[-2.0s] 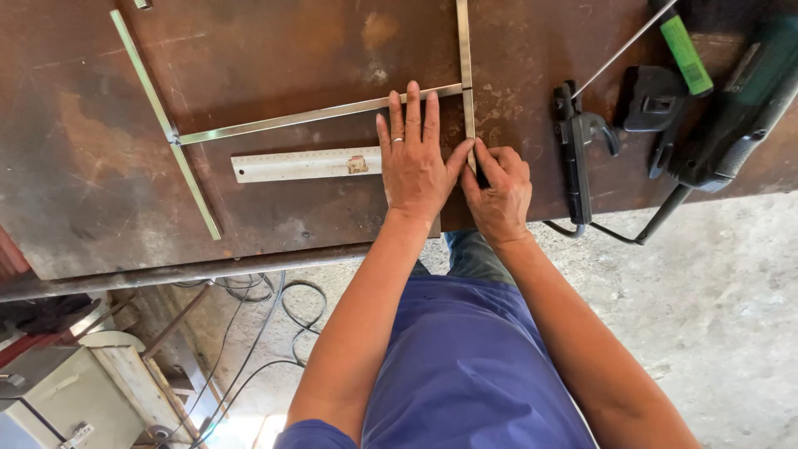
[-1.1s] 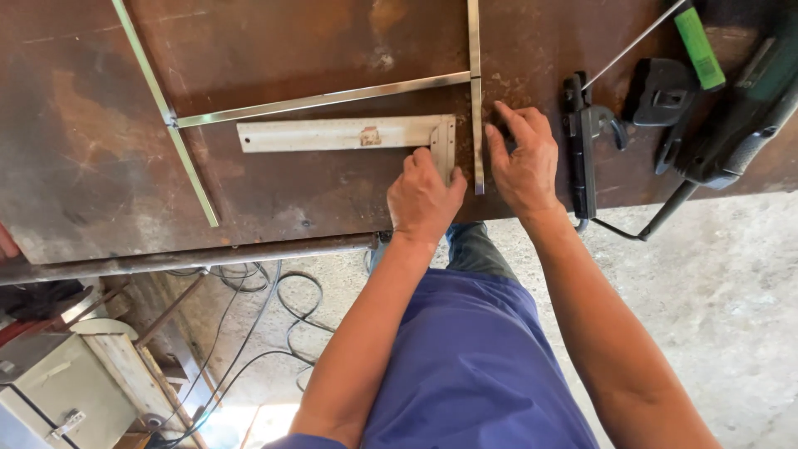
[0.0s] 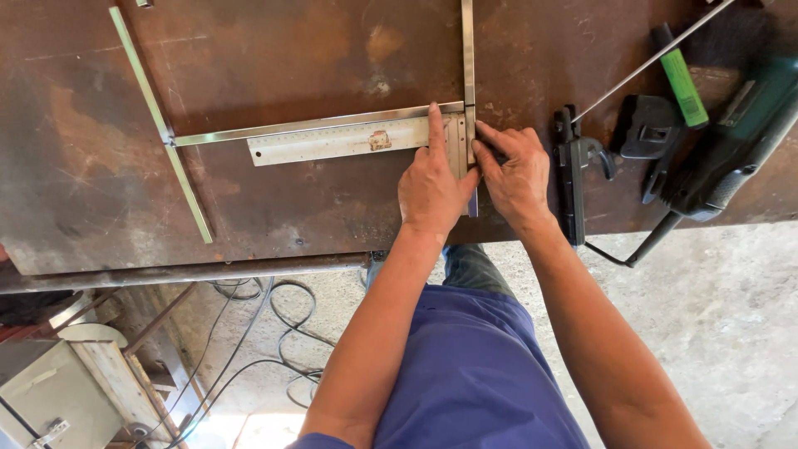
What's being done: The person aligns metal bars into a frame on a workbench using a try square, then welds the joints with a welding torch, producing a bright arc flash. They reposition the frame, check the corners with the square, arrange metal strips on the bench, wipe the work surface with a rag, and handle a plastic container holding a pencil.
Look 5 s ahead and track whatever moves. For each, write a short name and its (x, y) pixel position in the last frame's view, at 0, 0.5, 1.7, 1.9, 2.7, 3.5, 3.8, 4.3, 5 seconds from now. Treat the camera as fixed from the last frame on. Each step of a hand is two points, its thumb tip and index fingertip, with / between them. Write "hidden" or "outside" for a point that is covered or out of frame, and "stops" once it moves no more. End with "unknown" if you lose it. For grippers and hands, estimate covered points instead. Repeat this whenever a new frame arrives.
left hand: (475, 169)/(428, 105) (475, 168)/(433, 107) (463, 169)/(435, 106) (463, 171)/(438, 107) stops
right hand: (475, 145)/(477, 125) (474, 144)/(476, 124) (457, 149)/(474, 125) stops

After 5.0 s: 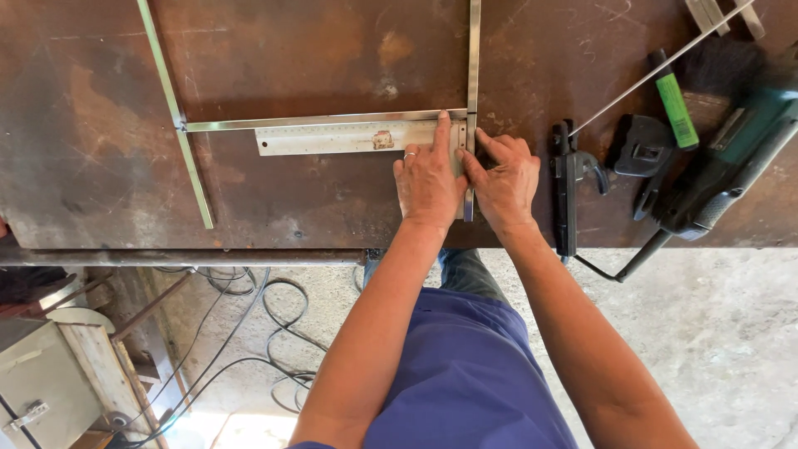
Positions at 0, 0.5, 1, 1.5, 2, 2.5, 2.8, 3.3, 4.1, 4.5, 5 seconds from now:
white metal try square: (377, 136) (378, 139) (366, 151) stops
black welding electrode holder: (565, 185) (565, 185) (565, 185) (569, 233) (574, 355) (511, 341) (512, 334) (511, 328) stops
thin welding rod: (666, 64) (666, 64) (666, 64) (714, 109) (511, 182) (464, 191) (464, 188) (461, 184) stops
left hand: (460, 180)/(444, 116) (474, 174)/(442, 115) (470, 185)/(436, 128) stops
right hand: (458, 154)/(474, 134) (495, 168)/(515, 136) (651, 265)/(671, 245) (552, 266)/(577, 228) (577, 409)/(584, 365) (513, 395)/(537, 354) (515, 392)/(537, 351) (513, 384)/(536, 345) stops

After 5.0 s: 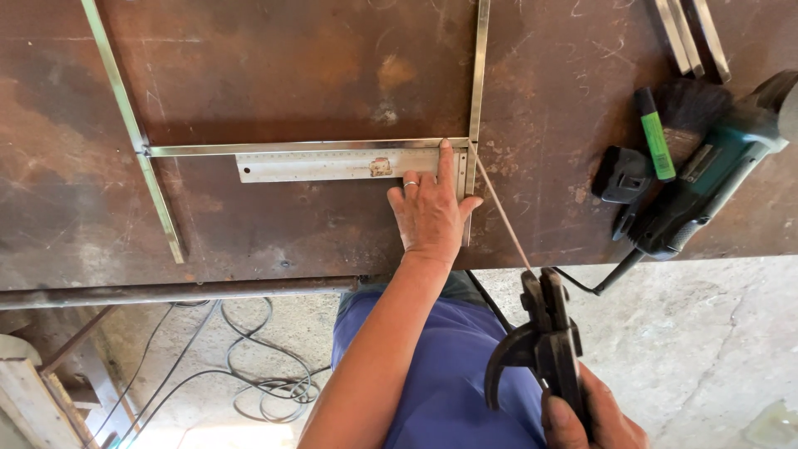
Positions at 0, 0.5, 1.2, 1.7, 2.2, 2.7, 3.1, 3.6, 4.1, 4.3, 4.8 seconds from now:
black welding electrode holder: (555, 353) (559, 353) (579, 337) (564, 333) (563, 341) (571, 328) (558, 327) (557, 320) (619, 360) (625, 364) (581, 422)
thin welding rod: (501, 207) (503, 207) (533, 199) (531, 198) (521, 186) (525, 201) (517, 189) (516, 179) (570, 193) (547, 189) (375, 236)
left hand: (476, 201)/(444, 141) (476, 201)/(444, 141) (476, 201)/(445, 141) (476, 202)/(445, 142) (477, 199)/(446, 138) (476, 198)/(445, 138) (477, 196)/(446, 136) (478, 197)/(447, 137) (480, 192)/(445, 131) (489, 193)/(447, 132) (570, 416)/(538, 318)
right hand: (556, 403)/(565, 360) (559, 403)/(566, 360) (577, 396)/(589, 357) (566, 387)/(584, 347) (567, 385)/(587, 345) (573, 379)/(589, 334) (565, 375)/(585, 329) (563, 373)/(582, 326) (604, 395)/(619, 355) (612, 389)/(601, 350) outside/(526, 357)

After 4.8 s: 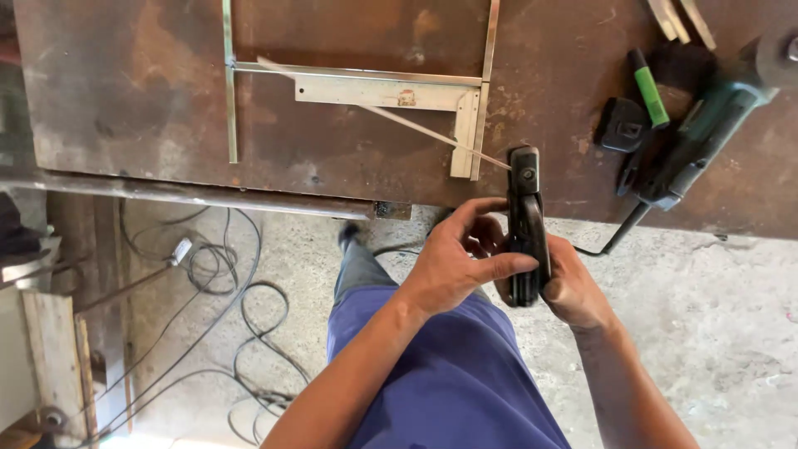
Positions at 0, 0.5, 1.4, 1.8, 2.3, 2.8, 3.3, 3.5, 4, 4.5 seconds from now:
black welding electrode holder: (526, 224) (306, 329) (265, 348) (323, 334) (354, 331) (398, 352) (403, 377) (388, 362) (400, 354) (377, 362)
thin welding rod: (387, 114) (111, 218) (74, 232) (158, 213) (225, 209) (286, 239) (383, 278) (374, 276) (379, 268) (364, 270)
left hand: (532, 269)/(511, 204) (244, 278)/(234, 252) (162, 305)/(146, 279) (237, 285)/(226, 263) (289, 294)/(273, 275) (294, 285)/(296, 265) (266, 294)/(270, 286) (258, 298)/(263, 291) (222, 275)/(220, 268) (208, 293)/(204, 292)
right hand: (550, 290)/(505, 254) (353, 350)/(303, 339) (327, 359)/(263, 370) (390, 348)/(319, 358) (431, 338)/(344, 357) (401, 402)/(391, 355) (383, 404)/(407, 384) (370, 390)/(393, 372) (381, 380)/(399, 372) (354, 393)/(379, 378)

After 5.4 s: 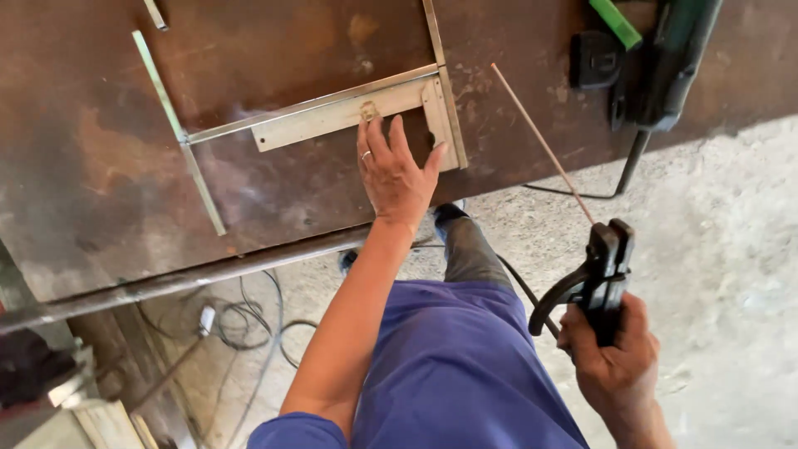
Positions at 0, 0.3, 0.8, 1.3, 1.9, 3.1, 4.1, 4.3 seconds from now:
black welding electrode holder: (605, 284) (612, 248) (602, 236) (589, 229) (574, 206) (567, 196) (575, 203) (573, 202)
thin welding rod: (542, 143) (520, 130) (508, 127) (500, 125) (488, 121) stops
left hand: (441, 146)/(396, 120) (435, 129)/(392, 110) (462, 132)/(408, 102) (458, 128)/(411, 101) (460, 129)/(411, 100) (460, 131)/(417, 108) (459, 130)/(412, 103) (459, 130)/(412, 103)
right hand: (573, 314)/(597, 296) (595, 285)/(613, 259) (584, 276)/(604, 249) (584, 268)/(601, 217) (575, 251)/(588, 194) (578, 238)/(582, 180) (577, 245)/(588, 188) (574, 242)/(586, 188)

